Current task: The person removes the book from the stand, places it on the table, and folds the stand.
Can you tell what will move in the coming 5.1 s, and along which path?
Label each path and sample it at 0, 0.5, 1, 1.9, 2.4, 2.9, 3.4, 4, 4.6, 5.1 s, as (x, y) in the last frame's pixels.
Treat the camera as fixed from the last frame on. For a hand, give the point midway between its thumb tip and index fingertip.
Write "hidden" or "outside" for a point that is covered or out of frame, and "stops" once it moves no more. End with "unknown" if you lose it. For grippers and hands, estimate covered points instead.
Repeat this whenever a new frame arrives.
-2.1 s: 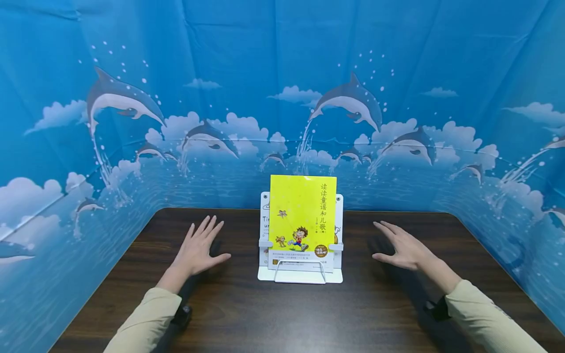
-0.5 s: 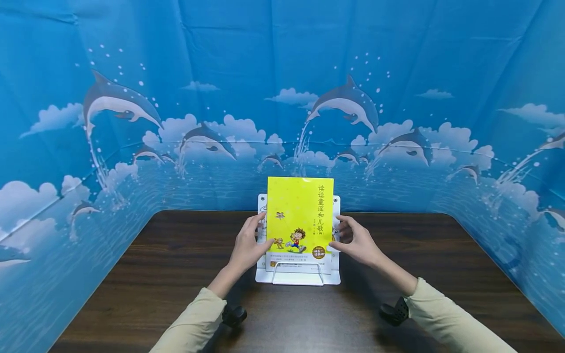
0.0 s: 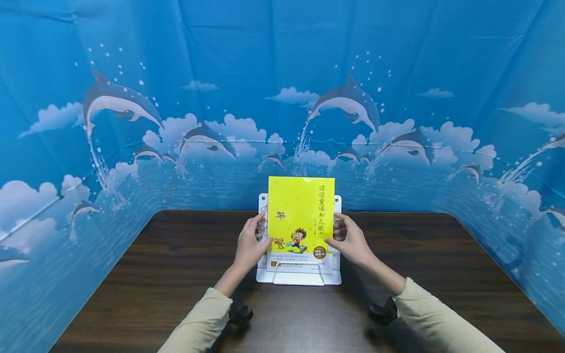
yellow children's book: (300, 224) (300, 224) (301, 223) (301, 223) (301, 220) (302, 207) (306, 195) (326, 198) (359, 219) (384, 242)
left hand: (263, 225) (264, 224) (264, 224) (265, 225) (264, 220) (264, 207) (266, 195) (286, 198) (318, 216) (345, 238)
right hand: (323, 227) (324, 226) (325, 223) (324, 223) (325, 219) (326, 206) (331, 194) (353, 195) (387, 212) (408, 234)

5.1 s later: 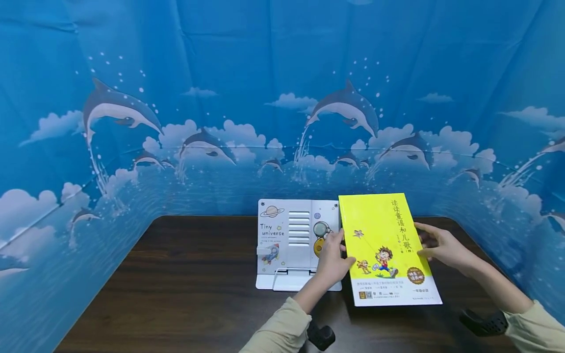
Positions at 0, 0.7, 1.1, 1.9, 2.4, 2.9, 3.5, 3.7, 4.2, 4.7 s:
yellow children's book: (384, 247) (395, 267) (394, 274) (393, 278) stops
left hand: (344, 243) (355, 261) (356, 270) (356, 278) (356, 277) (362, 274) (327, 256) (292, 246) (244, 229) (252, 229)
right hand: (408, 239) (418, 260) (419, 268) (418, 274) (418, 274) (418, 263) (392, 245) (381, 239) (347, 235) (333, 238)

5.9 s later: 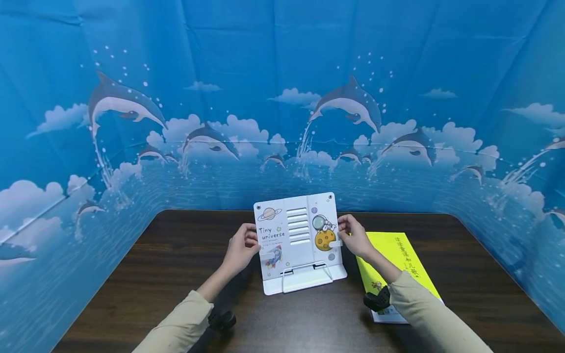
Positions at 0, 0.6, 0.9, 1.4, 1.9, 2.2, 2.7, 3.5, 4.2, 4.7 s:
left hand: (253, 236) (256, 249) (257, 250) (246, 223) (250, 221) (250, 221) (250, 221) (251, 231) (268, 241) (274, 243)
right hand: (332, 228) (325, 221) (326, 221) (327, 236) (299, 278) (290, 284) (288, 287) (298, 279) (311, 273) (315, 268)

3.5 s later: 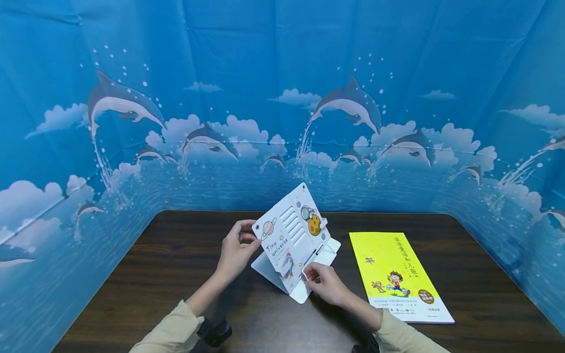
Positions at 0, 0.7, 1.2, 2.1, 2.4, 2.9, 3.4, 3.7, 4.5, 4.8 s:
left hand: (252, 231) (269, 242) (275, 244) (273, 244) (266, 249) (258, 256) (268, 260) stops
right hand: (298, 280) (311, 273) (316, 269) (316, 265) (316, 261) (302, 258) (291, 255) stops

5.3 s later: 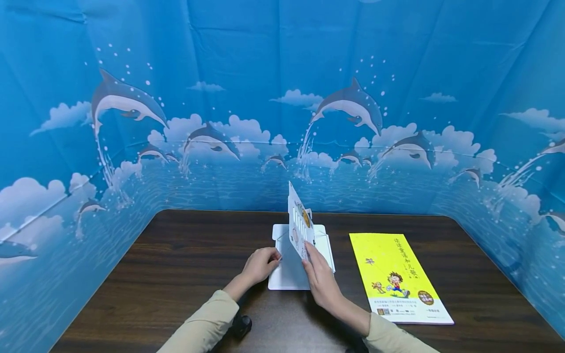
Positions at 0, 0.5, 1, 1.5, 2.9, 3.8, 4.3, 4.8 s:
left hand: (273, 261) (273, 262) (274, 262) (273, 262) (274, 263) (283, 228) (300, 226) (299, 228)
right hand: (296, 250) (308, 248) (308, 248) (308, 248) (306, 247) (305, 247) stops

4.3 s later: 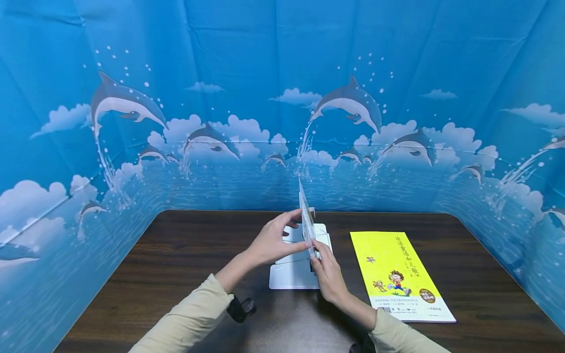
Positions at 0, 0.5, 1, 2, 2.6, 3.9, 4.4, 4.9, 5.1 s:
white folding book stand: (306, 240) (306, 241) (304, 241) (294, 243) (286, 249) (288, 254) stops
left hand: (299, 225) (298, 228) (290, 230) (260, 243) (246, 261) (245, 271) stops
right hand: (302, 247) (302, 249) (301, 255) (298, 269) (296, 273) (305, 263) (315, 263) stops

